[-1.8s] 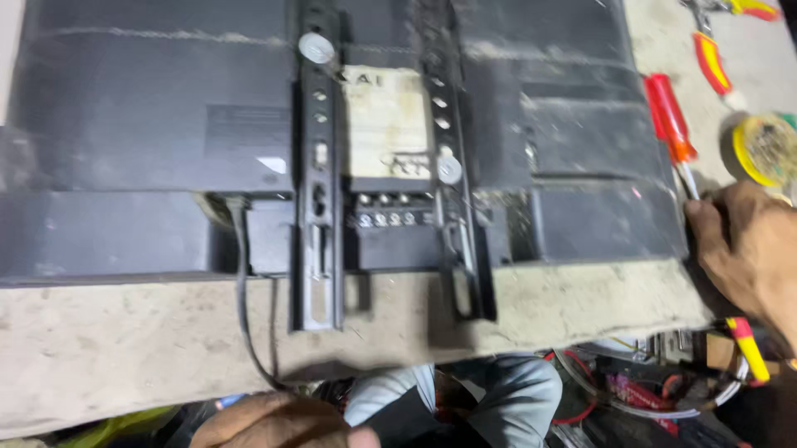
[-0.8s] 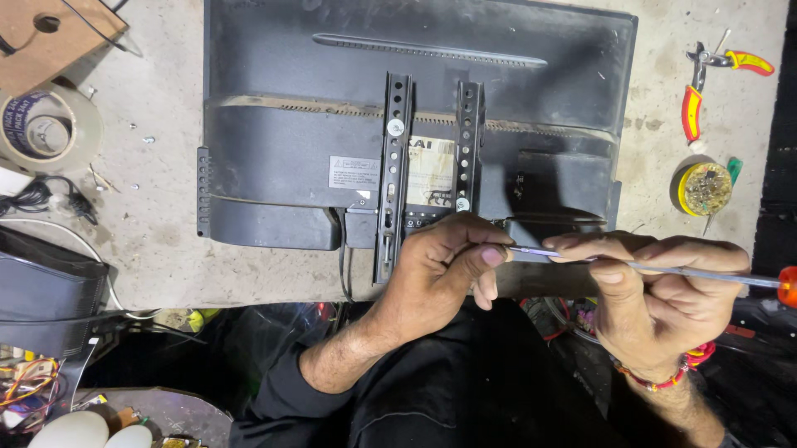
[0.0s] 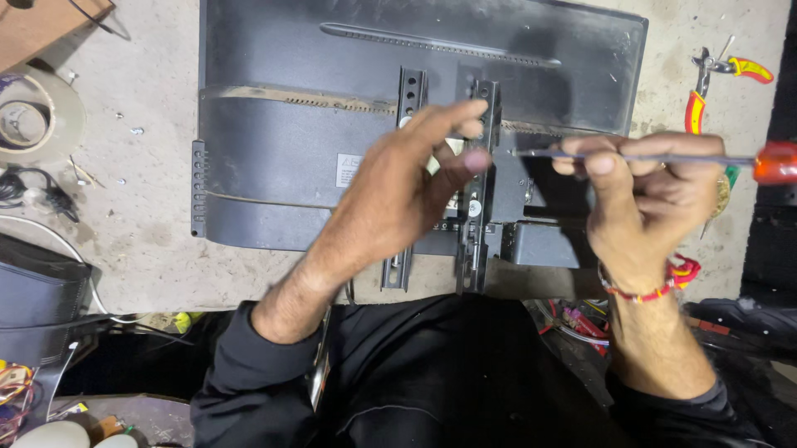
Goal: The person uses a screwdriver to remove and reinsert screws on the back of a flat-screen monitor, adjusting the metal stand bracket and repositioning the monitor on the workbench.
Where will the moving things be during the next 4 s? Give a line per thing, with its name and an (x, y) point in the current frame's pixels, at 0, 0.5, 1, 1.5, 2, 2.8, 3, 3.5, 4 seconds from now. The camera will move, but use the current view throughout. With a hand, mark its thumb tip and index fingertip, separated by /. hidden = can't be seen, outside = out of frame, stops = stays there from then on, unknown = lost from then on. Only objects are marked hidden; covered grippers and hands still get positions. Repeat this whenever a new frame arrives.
red-handled screwdriver: (741, 162) (672, 79) (661, 89) (640, 92) (638, 86) (626, 76) (623, 92) (627, 83) (622, 84)
small metal screw: (517, 153) (489, 134) (491, 130) (486, 130) stops
left hand: (486, 167)/(487, 112) (508, 88)/(487, 56) (516, 78)/(489, 79) (500, 63)/(487, 69) (500, 64)/(488, 72) (498, 67)/(490, 72) (493, 67)/(487, 80) (494, 65)/(487, 76) (496, 65)/(490, 75)
right hand: (600, 150)/(633, 146) (548, 111)/(577, 106) (542, 113)/(572, 101) (530, 114)/(557, 105) (532, 117)/(561, 100) (535, 106)/(541, 102) (529, 112)/(545, 105) (539, 104)/(543, 96) (541, 106)/(542, 103)

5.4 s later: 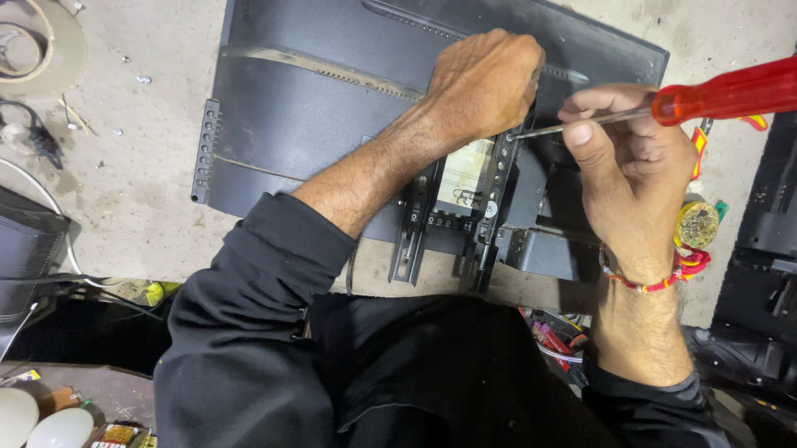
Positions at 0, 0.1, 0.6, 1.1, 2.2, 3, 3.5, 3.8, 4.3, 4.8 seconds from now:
red-handled screwdriver: (654, 109) (653, 122) (648, 121) (652, 125) (645, 104) (607, 134) (641, 121) (640, 148) (611, 144) (631, 151)
small metal screw: (511, 137) (511, 137) (509, 139) (509, 138) hidden (516, 130) (509, 126) (511, 140) (509, 120) (506, 128)
left hand: (525, 75)/(514, 86) (527, 76)/(515, 83) (526, 81)/(516, 85) (530, 82)/(513, 83) (532, 117)/(541, 96) (538, 93)/(520, 78) (533, 108)/(489, 110) (533, 110)/(491, 112) stops
right hand: (572, 124)/(587, 106) (565, 122)/(592, 108) (569, 129)/(590, 115) (563, 128)/(576, 128) (541, 133)/(567, 128) (796, 161)/(753, 191) outside/(728, 168) outside/(721, 196) (774, 259)/(727, 231) outside/(725, 196)

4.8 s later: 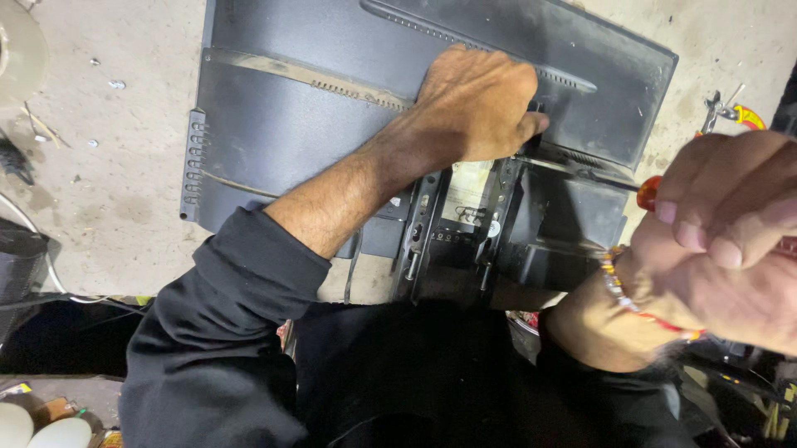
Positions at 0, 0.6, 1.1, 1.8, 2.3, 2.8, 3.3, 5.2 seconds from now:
red-handled screwdriver: (644, 193) (612, 206) (616, 201) (616, 210) (640, 200) (713, 196) (723, 204) (692, 309)
black flat-screen monitor with mounting brackets: (426, 142) (424, 137) (424, 139) (429, 145) (434, 132) (437, 128) (437, 134) (453, 159)
small metal screw: (516, 157) (518, 151) (515, 151) (510, 140) (525, 158) hidden hidden hidden
left hand: (541, 121)/(498, 124) (568, 125)/(532, 106) (568, 120)/(515, 114) (567, 137)/(537, 110) (577, 107)/(551, 77) (481, 91)/(442, 65) (472, 103)/(446, 70) (467, 316)/(411, 257)
right hand: outside/(737, 251) (719, 343)/(719, 325) (702, 344)/(715, 322) (639, 295)/(685, 295) outside/(746, 235) outside/(764, 216) outside/(753, 230) (757, 346)/(719, 340)

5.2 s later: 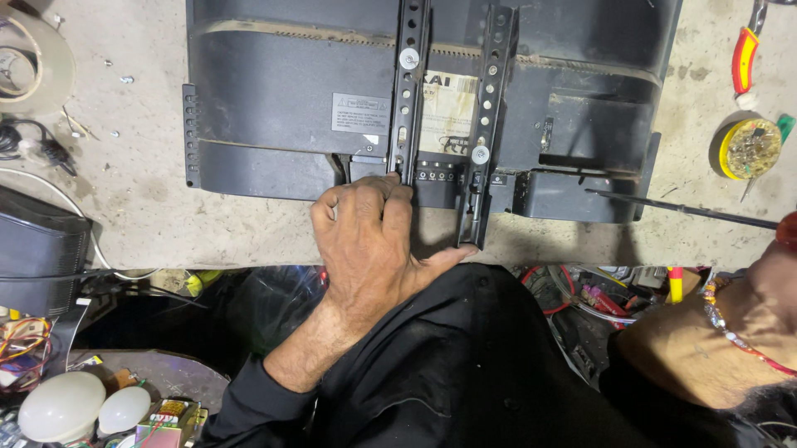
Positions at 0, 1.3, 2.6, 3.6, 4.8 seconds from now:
red-handled screwdriver: (775, 227) (602, 150) (564, 150) (595, 131) (757, 322)
black flat-screen monitor with mounting brackets: (430, 81) (420, 78) (426, 91) (484, 151) (484, 151)
left hand: (476, 253)/(404, 195) (485, 254)/(413, 192) (506, 252)/(480, 192) (517, 131)/(551, 127) (581, 334)/(572, 323)
right hand: outside (765, 237)/(704, 204) (755, 194)/(679, 196) (770, 117)/(771, 129) (784, 334)/(755, 313)

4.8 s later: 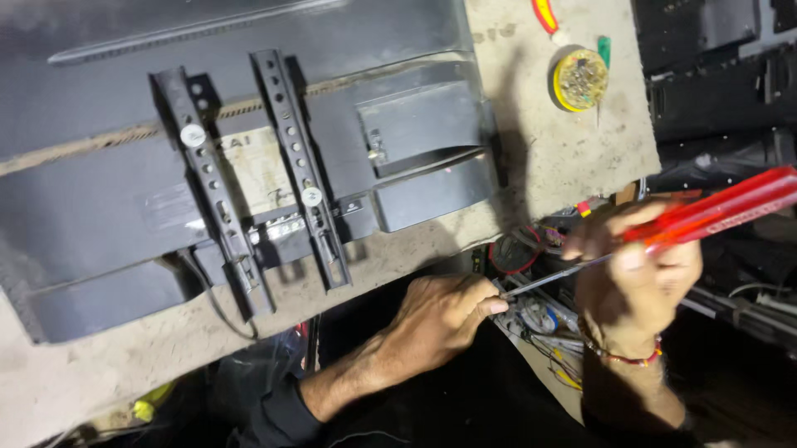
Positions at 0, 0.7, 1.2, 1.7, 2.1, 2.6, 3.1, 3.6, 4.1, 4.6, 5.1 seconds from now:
red-handled screwdriver: (623, 246) (441, 318) (399, 307) (376, 263) (361, 276) (360, 274) (367, 271) (383, 271) (403, 261) (391, 256) (356, 273)
left hand: (502, 308)/(491, 301) (457, 336)/(455, 318) (416, 316)/(397, 290) (402, 285)/(384, 264) (399, 281)/(379, 259) (399, 279)/(383, 260) (405, 279)/(391, 265) (403, 286)/(393, 273) (421, 280)/(401, 267) (408, 283)/(390, 271) (393, 276)/(373, 255)
right hand: (644, 251)/(622, 237) (447, 332)/(447, 323) (508, 219)/(508, 212) (485, 181)/(501, 175) (491, 182)/(505, 175) (491, 184)/(504, 174) (497, 181)/(508, 170) (493, 183)/(503, 169) (499, 180)/(506, 164) (494, 195)/(496, 175) (501, 193)/(502, 173)

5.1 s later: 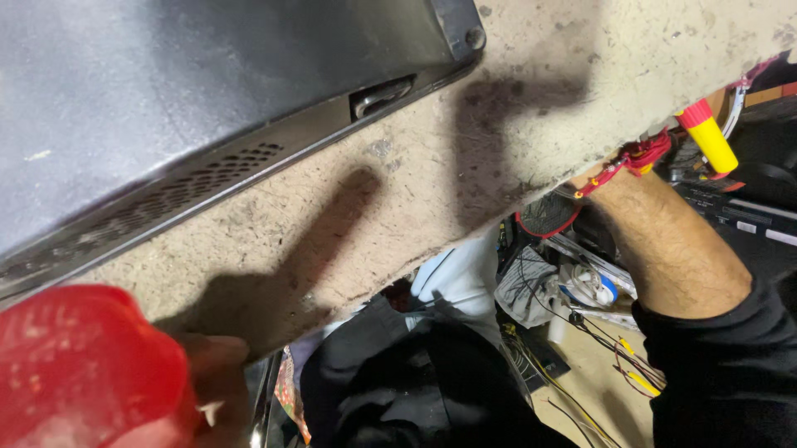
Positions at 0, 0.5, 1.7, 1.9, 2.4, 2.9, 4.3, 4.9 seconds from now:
red-handled screwdriver: (93, 373) (81, 358) (431, 429) (420, 396) (432, 358) (449, 377) hidden (508, 164)
small metal screw: hidden hidden (431, 332) (416, 351) (389, 344) (413, 332) hidden hidden
left hand: (232, 347)/(189, 296) (236, 345)/(203, 326) (405, 371)/(408, 348) (400, 366)/(404, 341) (390, 338)/(379, 336) (405, 334)/(408, 320) (318, 322)/(329, 314) (323, 339)/(317, 328)
right hand: (510, 115)/(507, 78) (500, 114)/(494, 73) (439, 331)/(438, 294) (434, 361)/(440, 309) (423, 390)/(419, 356) (439, 421)/(429, 389) (438, 97)/(420, 49) (502, 174)/(510, 155)

